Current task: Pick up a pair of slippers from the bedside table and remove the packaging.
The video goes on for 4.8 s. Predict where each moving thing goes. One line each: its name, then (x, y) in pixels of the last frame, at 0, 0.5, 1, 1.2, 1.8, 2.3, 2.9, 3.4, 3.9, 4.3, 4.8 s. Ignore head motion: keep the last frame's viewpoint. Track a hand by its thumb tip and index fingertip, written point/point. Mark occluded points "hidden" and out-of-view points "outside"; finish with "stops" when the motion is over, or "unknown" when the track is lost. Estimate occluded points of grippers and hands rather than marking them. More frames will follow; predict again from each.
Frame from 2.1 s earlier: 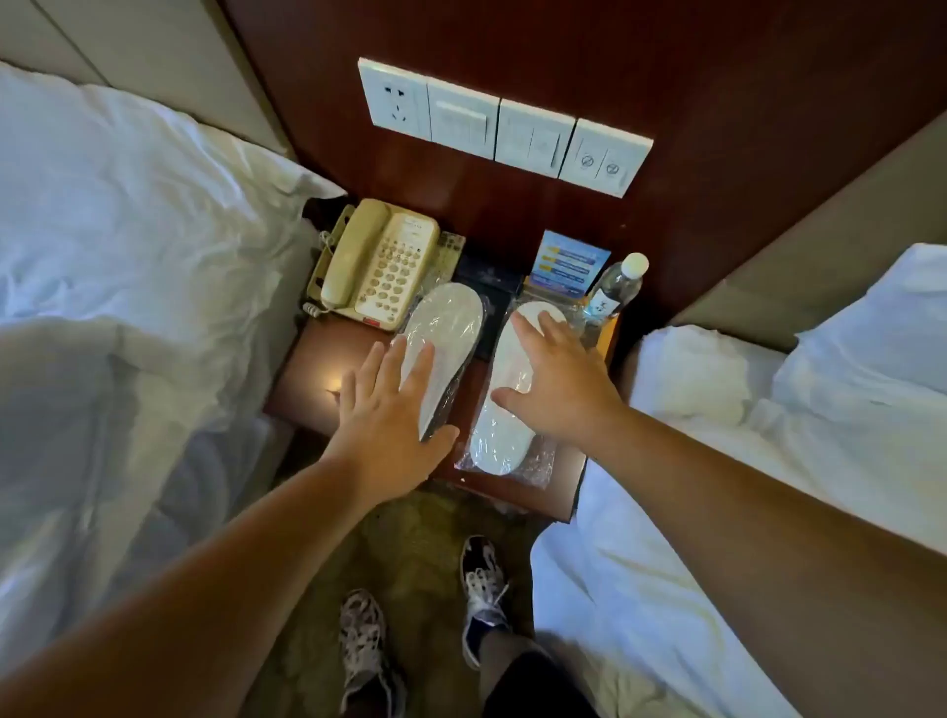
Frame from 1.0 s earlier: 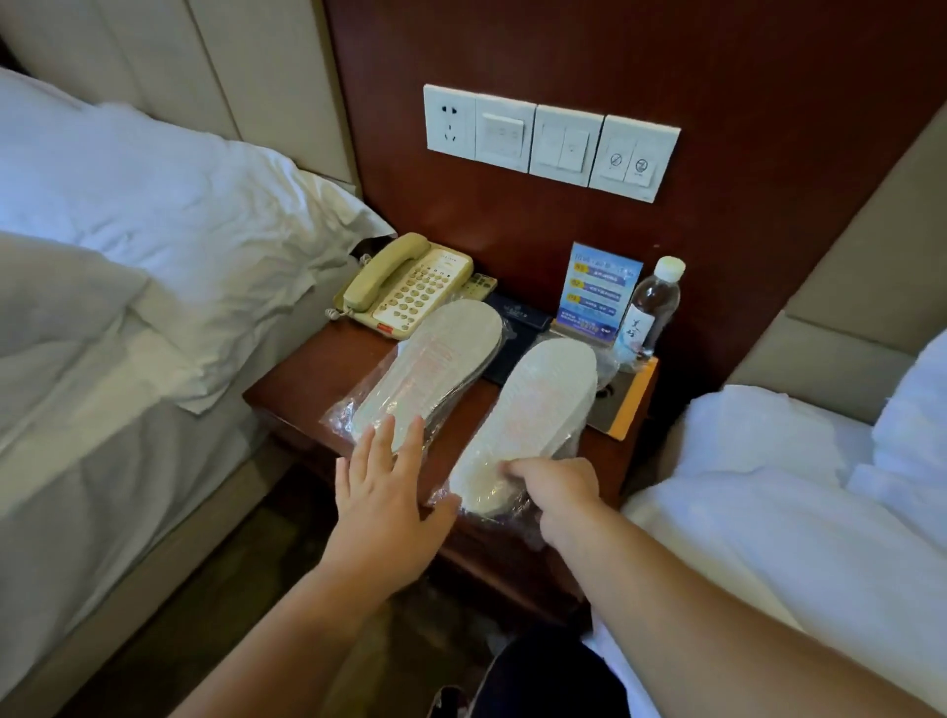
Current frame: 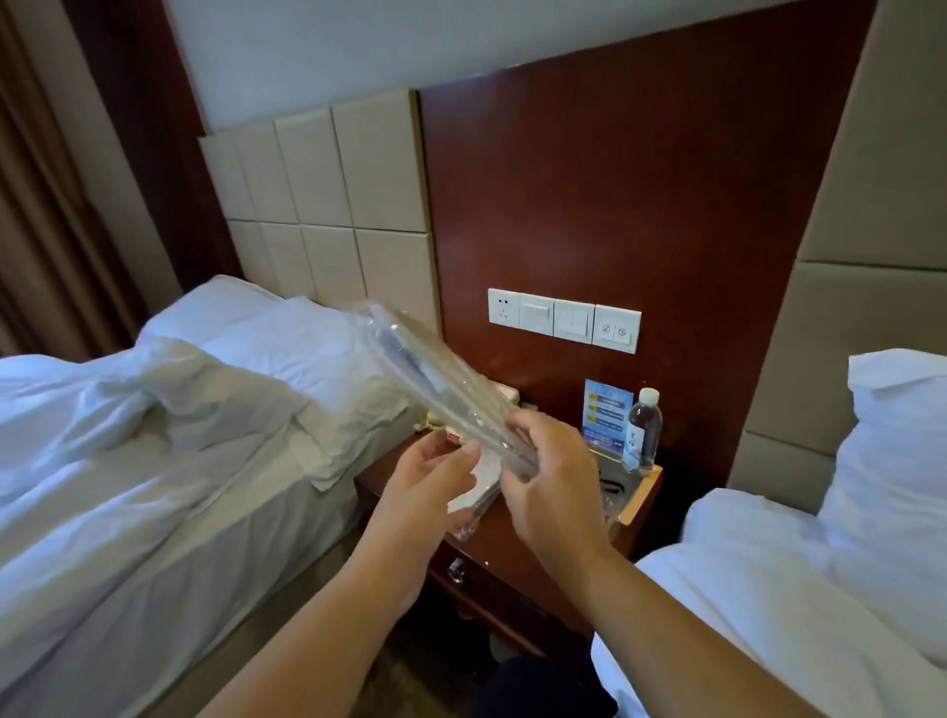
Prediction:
pair of plain white slippers: (451, 392) (380, 441) (340, 433) (334, 438) (353, 439) (366, 445) (409, 446) (432, 460) (434, 472) (452, 481) (483, 493)
clear plastic slipper bag: (448, 391) (378, 444) (341, 440) (331, 443) (356, 444) (354, 447) (317, 441) (304, 431) (297, 454) (264, 454) (248, 453)
left hand: (477, 443)/(464, 431) (387, 438)/(396, 442) (363, 439)/(358, 438) (358, 440)/(360, 435) (370, 454)/(370, 445) (370, 451)/(369, 439) (319, 435)/(306, 432) (287, 423)/(287, 426) (318, 447)/(322, 440) (287, 447)/(305, 457) (328, 473)/(311, 474)
right hand: (504, 466)/(498, 417) (441, 516)/(436, 471) (473, 447)/(483, 429) (487, 459)/(463, 434) (459, 442)/(473, 412) (447, 474)/(448, 416) (498, 451)/(490, 418) (475, 477)/(499, 433) (477, 487)/(498, 441) (489, 492)/(510, 448) (519, 500)/(536, 458)

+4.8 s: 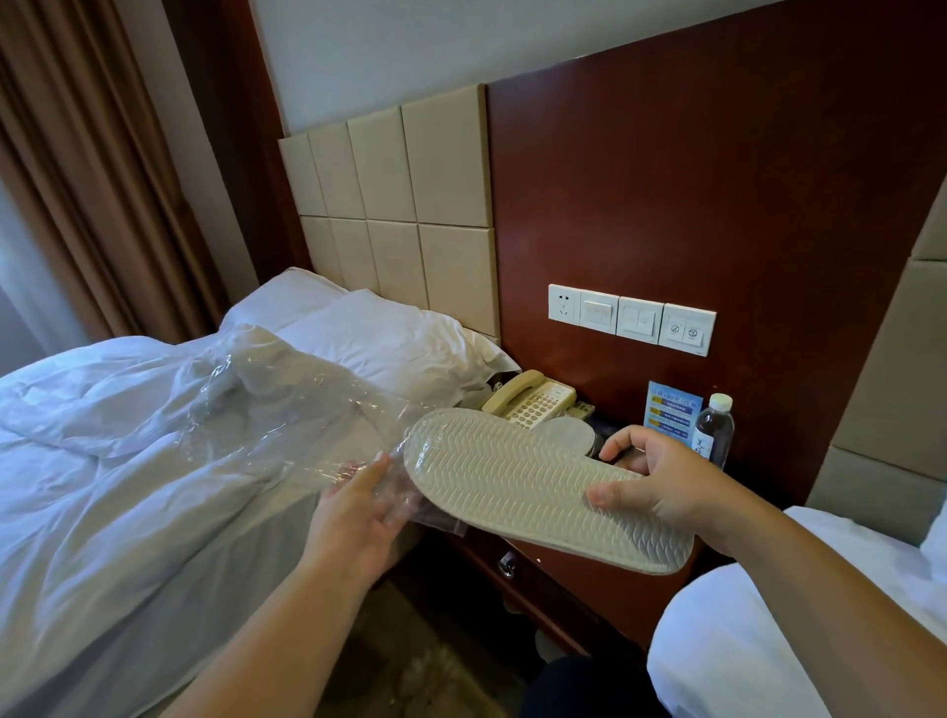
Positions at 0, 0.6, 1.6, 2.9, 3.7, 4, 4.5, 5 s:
pair of plain white slippers: (545, 491) (624, 463) (640, 504) stops
clear plastic slipper bag: (326, 437) (447, 459) (614, 549) stops
clear plastic slipper bag: (565, 437) (565, 437) (565, 437) (468, 374) (402, 406) (370, 429) (347, 443) (342, 439)
white slipper with dark trim: (565, 437) (565, 437) (565, 437) (475, 377) (395, 405) (353, 428) (314, 432) (310, 422)
left hand: (395, 460)/(378, 460) (480, 494)/(457, 466) (555, 521)/(534, 493) (428, 508)/(418, 483) (435, 428)/(451, 440) (421, 430)/(422, 427) (394, 430)/(395, 427) (403, 437)/(402, 426)
right hand: (584, 502)/(601, 461) (653, 480)/(664, 465) (652, 522)/(671, 505) (515, 482)/(522, 472) (449, 486)/(449, 468) (487, 423)/(515, 370) (518, 403)/(549, 377) (514, 359)/(527, 383)

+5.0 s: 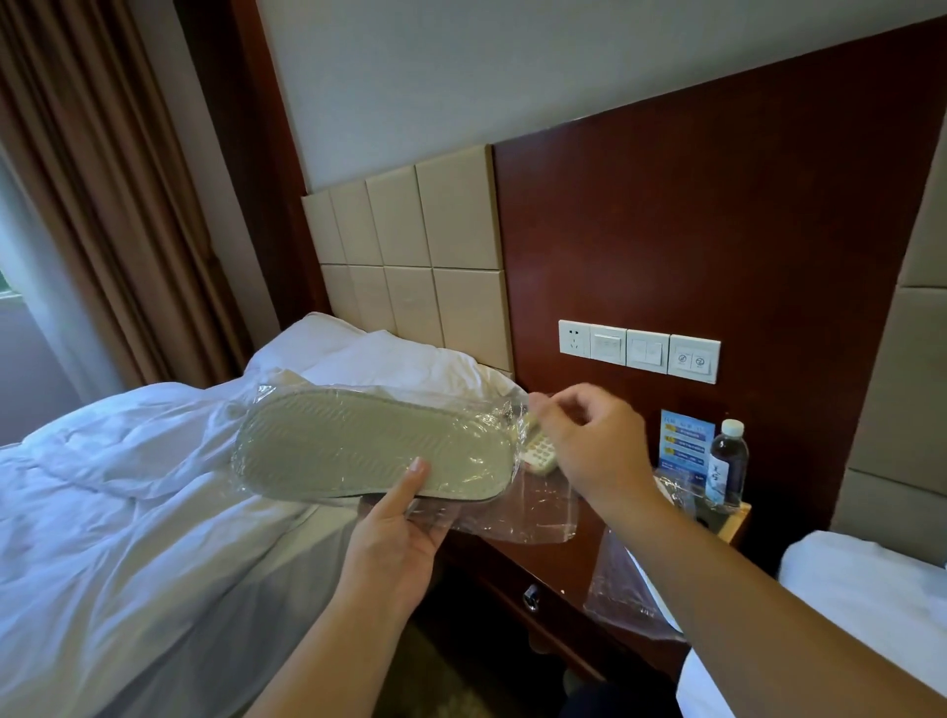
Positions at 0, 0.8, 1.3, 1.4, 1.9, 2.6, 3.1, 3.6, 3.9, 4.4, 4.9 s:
clear plastic slipper bag: (407, 456) (422, 452) (446, 459) (455, 459) (493, 453) (494, 442) (536, 420) (552, 443) (569, 457) (564, 577) (564, 577)
white slipper with dark trim: (377, 446) (399, 448) (457, 463) (462, 467) (498, 490) (535, 515) (596, 528) (637, 511) (631, 508) (598, 482) (554, 445)
left hand: (432, 466)/(430, 457) (444, 465)/(438, 457) (407, 455)/(398, 442) (412, 456)/(401, 444) (415, 448)/(395, 440) (488, 490)/(472, 490) (503, 479)/(491, 483) (517, 501)/(508, 487) (539, 500)/(515, 525) (568, 495)/(569, 495) (554, 487)/(546, 456)
right hand: (530, 392)/(543, 413) (500, 475)/(502, 419) (546, 491)/(534, 444) (534, 491)/(536, 459) (534, 497)/(531, 473) (564, 522)/(558, 507) (622, 532)/(615, 523) (661, 510)/(658, 512) (652, 510)/(651, 511) (618, 485)/(620, 487) (579, 462)/(598, 438)

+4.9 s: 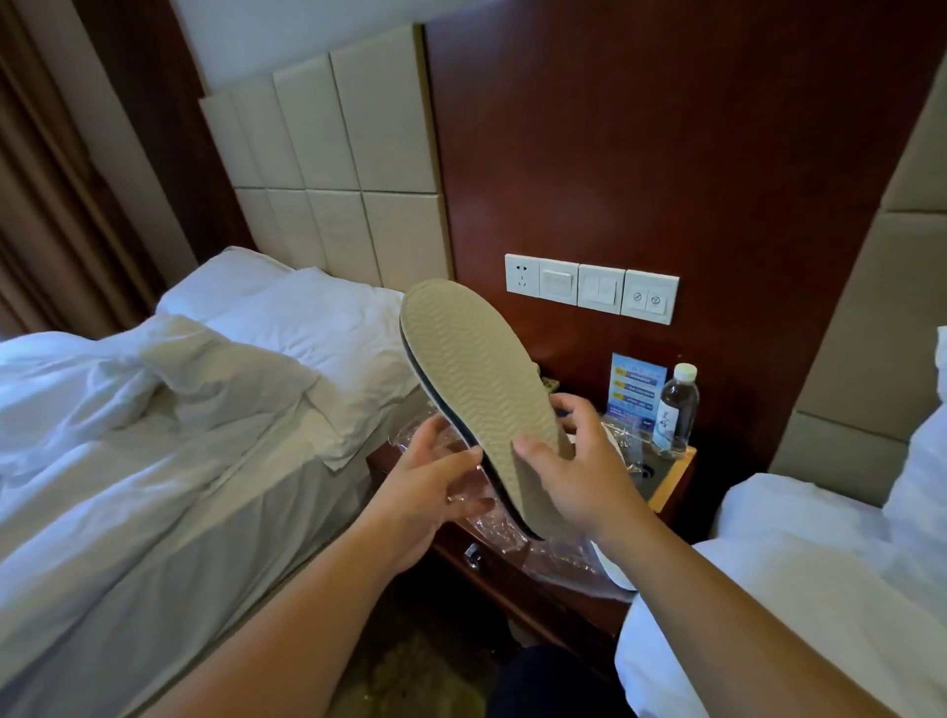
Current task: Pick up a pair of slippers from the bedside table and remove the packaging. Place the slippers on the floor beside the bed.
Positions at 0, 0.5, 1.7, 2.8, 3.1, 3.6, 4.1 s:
white slipper with dark trim: (485, 407) (442, 359) (442, 431) (371, 401) (359, 381) (230, 374) (232, 401)
white slipper with dark trim: hidden (419, 423) (350, 376) (431, 438) (432, 441) (396, 377) (385, 376)
left hand: (486, 457)/(478, 418) (417, 442)/(416, 404) (373, 457)/(385, 408) (389, 420)/(411, 383) (377, 407)/(379, 405) (289, 393)/(273, 410) (313, 351)/(277, 349)
right hand: (514, 428)/(539, 397) (471, 452)/(471, 410) (448, 450)/(428, 437) (391, 447)/(379, 457) (405, 441)/(400, 459) (389, 415)/(422, 288) (388, 409)/(413, 289)

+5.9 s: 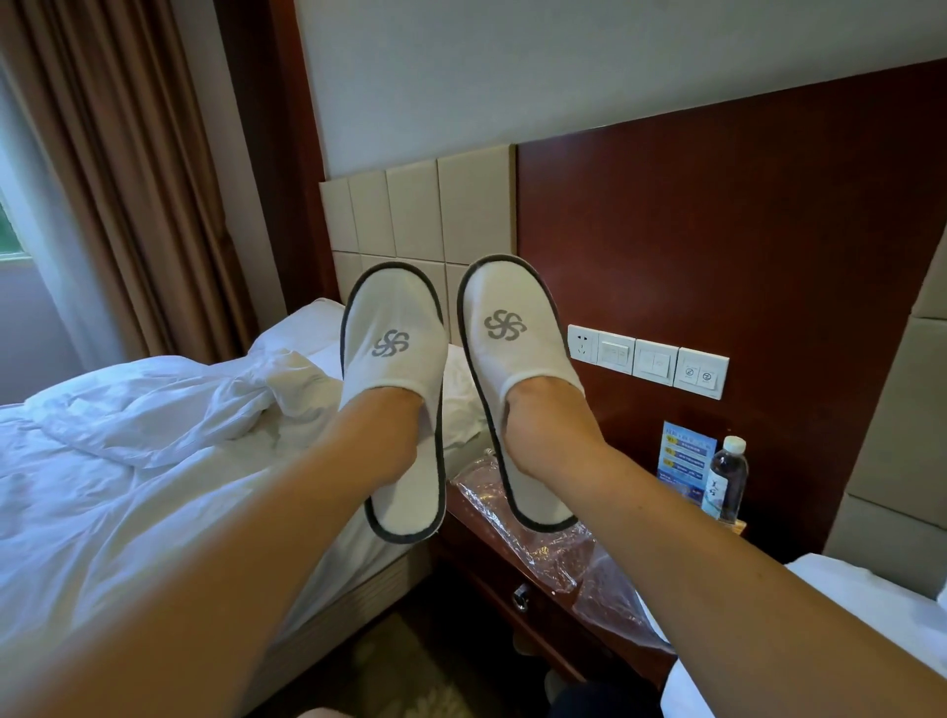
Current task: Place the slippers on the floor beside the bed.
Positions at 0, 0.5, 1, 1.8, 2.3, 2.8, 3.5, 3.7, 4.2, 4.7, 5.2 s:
white slipper with dark trim: (395, 400) (406, 404) (418, 408) (478, 466) (480, 467) (480, 472) (485, 481) (484, 477) (469, 497) (452, 515) (216, 546)
white slipper with dark trim: (521, 392) (516, 389) (518, 388) (502, 368) (507, 369) (508, 366) (506, 362) (485, 373) (396, 418) (324, 470) (24, 595)
right hand: (520, 430)/(523, 397) (500, 410)/(499, 419) (444, 412)/(473, 384) (465, 395)/(455, 390) (452, 380)/(442, 348) (458, 398)/(450, 381) (460, 406)/(444, 414) (457, 408)/(463, 425) (445, 425)/(431, 446) (422, 441)/(372, 456) (220, 620)/(110, 559)

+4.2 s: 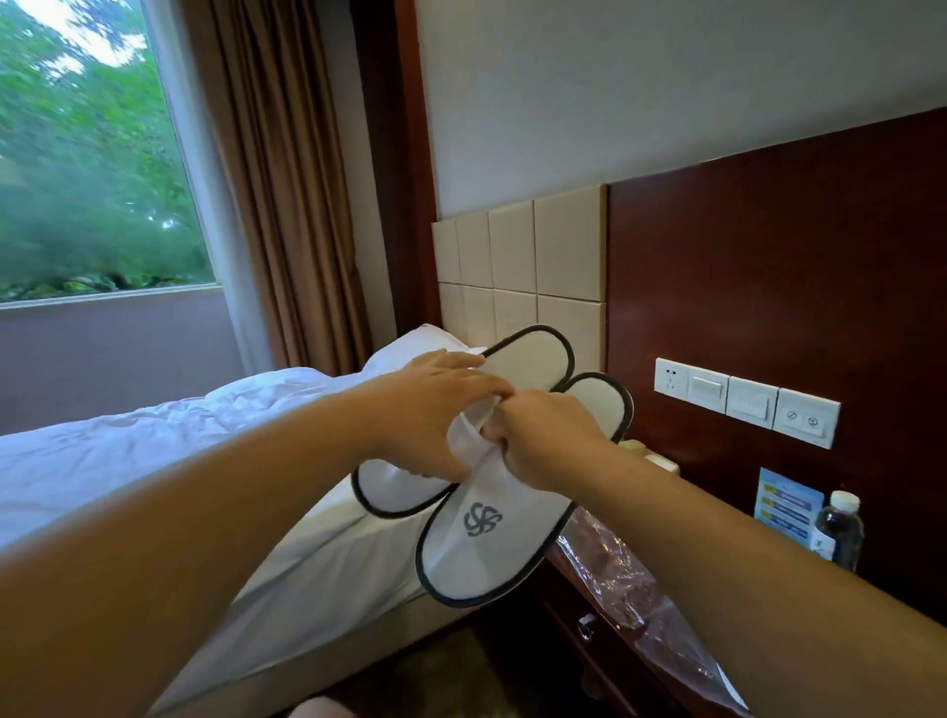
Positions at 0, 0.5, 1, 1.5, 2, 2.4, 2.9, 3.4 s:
white slipper with dark trim: (518, 496) (502, 510) (325, 504) (208, 585) (264, 626) (305, 691) outside outside
white slipper with dark trim: (462, 422) (404, 456) (212, 513) (66, 622) (138, 685) outside outside outside
left hand: (476, 470)/(516, 387) (422, 483)/(410, 455) (230, 557)/(253, 530) (95, 673)/(85, 632) (160, 717)/(152, 663) outside outside outside
right hand: (502, 433)/(489, 448) (482, 444)/(442, 453) (322, 559)/(259, 501) (244, 587)/(94, 543) (272, 647)/(200, 588) (314, 697)/(259, 659) outside outside

